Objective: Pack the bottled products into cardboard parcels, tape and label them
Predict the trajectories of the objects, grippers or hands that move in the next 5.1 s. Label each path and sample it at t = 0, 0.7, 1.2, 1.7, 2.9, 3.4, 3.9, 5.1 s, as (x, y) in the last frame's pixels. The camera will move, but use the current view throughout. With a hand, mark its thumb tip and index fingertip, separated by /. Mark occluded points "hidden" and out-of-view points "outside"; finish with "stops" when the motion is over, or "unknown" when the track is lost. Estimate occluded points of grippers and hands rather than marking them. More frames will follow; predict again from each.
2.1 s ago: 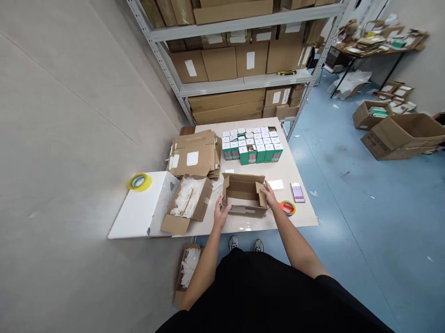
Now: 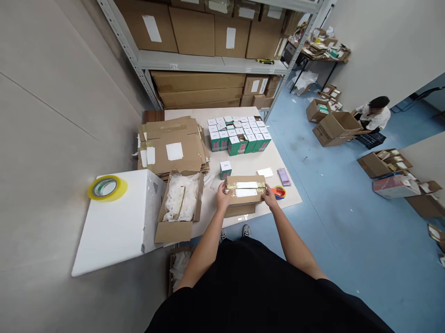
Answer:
orange and blue tape dispenser: (279, 192) (279, 192) (279, 192) (274, 189) (263, 182) (247, 192) hidden (249, 189)
left hand: (231, 190)/(224, 181) (230, 192)/(226, 189) (233, 189)/(227, 190) (233, 189)/(224, 187) (232, 190)/(225, 189) (229, 191)/(219, 187) (245, 180)/(244, 187) (237, 179)/(236, 178)
right hand: (262, 195)/(264, 183) (258, 195)/(260, 184) (258, 197)/(258, 186) (282, 188)/(281, 179) (272, 187)/(270, 180) (251, 200)/(246, 190) unknown

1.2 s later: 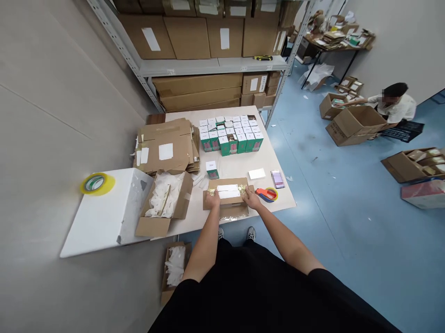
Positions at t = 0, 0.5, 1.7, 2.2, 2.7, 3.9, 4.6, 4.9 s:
orange and blue tape dispenser: (267, 194) (264, 192) (250, 183) (230, 193) hidden (230, 191) stops
left hand: (216, 189)/(211, 190) (216, 189)/(207, 187) (216, 191)/(209, 189) (211, 191)/(202, 187) (224, 181)/(224, 188) (213, 179)/(214, 179) (208, 187)/(208, 185) (200, 190)/(200, 188)
right hand: (243, 198)/(245, 187) (268, 190)/(269, 180) (255, 189)/(255, 182) (228, 202)/(227, 191) unknown

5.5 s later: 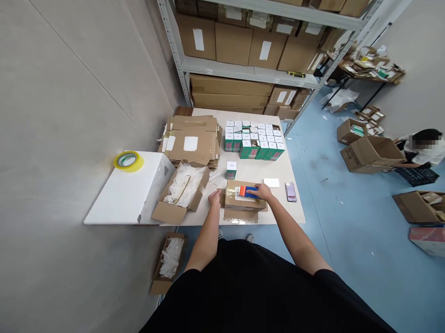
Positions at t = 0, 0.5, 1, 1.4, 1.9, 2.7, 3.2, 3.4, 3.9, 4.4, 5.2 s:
orange and blue tape dispenser: (248, 191) (248, 191) (248, 193) (263, 191) (287, 195) (290, 206) (290, 208) (293, 211) stops
left hand: (221, 189)/(221, 190) (225, 193)/(220, 191) (233, 201)/(234, 187) (234, 198)/(232, 186) (230, 200)/(232, 187) stops
right hand: (247, 191)/(256, 193) (247, 190)/(255, 192) (245, 192)/(254, 192) (260, 192)/(268, 190) (284, 195)/(291, 193) (284, 209)/(286, 207) (281, 208)/(282, 208) (275, 199)/(273, 204) (267, 193)/(269, 196) unknown

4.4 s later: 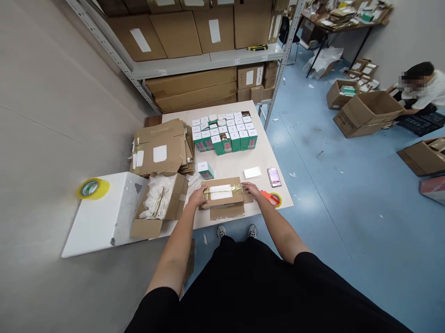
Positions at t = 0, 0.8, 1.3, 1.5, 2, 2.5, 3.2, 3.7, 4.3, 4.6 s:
brown cardboard parcel box with white labels: (223, 194) (224, 194) (223, 194) (223, 194) (223, 194) (223, 195) (223, 195) (220, 199) (231, 188) (235, 192)
left hand: (207, 203)/(208, 186) (207, 203)/(207, 186) (207, 203)/(207, 186) (207, 203)/(207, 186) (207, 203)/(207, 186) (207, 203)/(209, 186) (206, 193)/(208, 185) (192, 187)/(197, 193) (213, 203)/(209, 192) (220, 203)/(214, 194)

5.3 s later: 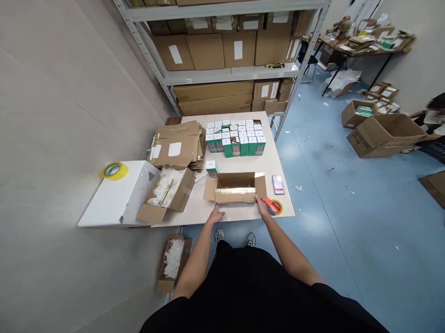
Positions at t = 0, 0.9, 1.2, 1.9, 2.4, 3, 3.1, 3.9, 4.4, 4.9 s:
brown cardboard parcel box with white labels: (236, 189) (237, 195) (236, 192) (216, 204) (201, 199) (204, 198) (204, 196) (202, 198) (202, 202) (202, 202)
left hand: (227, 211)/(220, 202) (225, 211)/(223, 203) (226, 209)/(226, 207) (203, 224)/(206, 224) (190, 220)/(192, 220) (191, 217)/(193, 216) (190, 217)/(193, 216) (188, 219)/(191, 218) (187, 224)/(190, 224) (187, 224)/(190, 224)

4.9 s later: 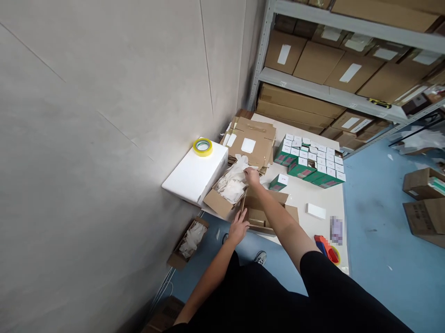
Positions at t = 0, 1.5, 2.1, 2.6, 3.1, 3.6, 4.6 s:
brown cardboard parcel box with white labels: (266, 212) (303, 216) (302, 219) stops
green and white product carton: (279, 182) (279, 182) (279, 182) (278, 180) (273, 176) (293, 180) (315, 224)
left hand: (246, 227)/(248, 228) (285, 226)/(287, 225) (282, 190)/(282, 183) (275, 181)/(276, 177) (271, 175)/(269, 168) (280, 176)/(277, 171) (289, 230)/(288, 215)

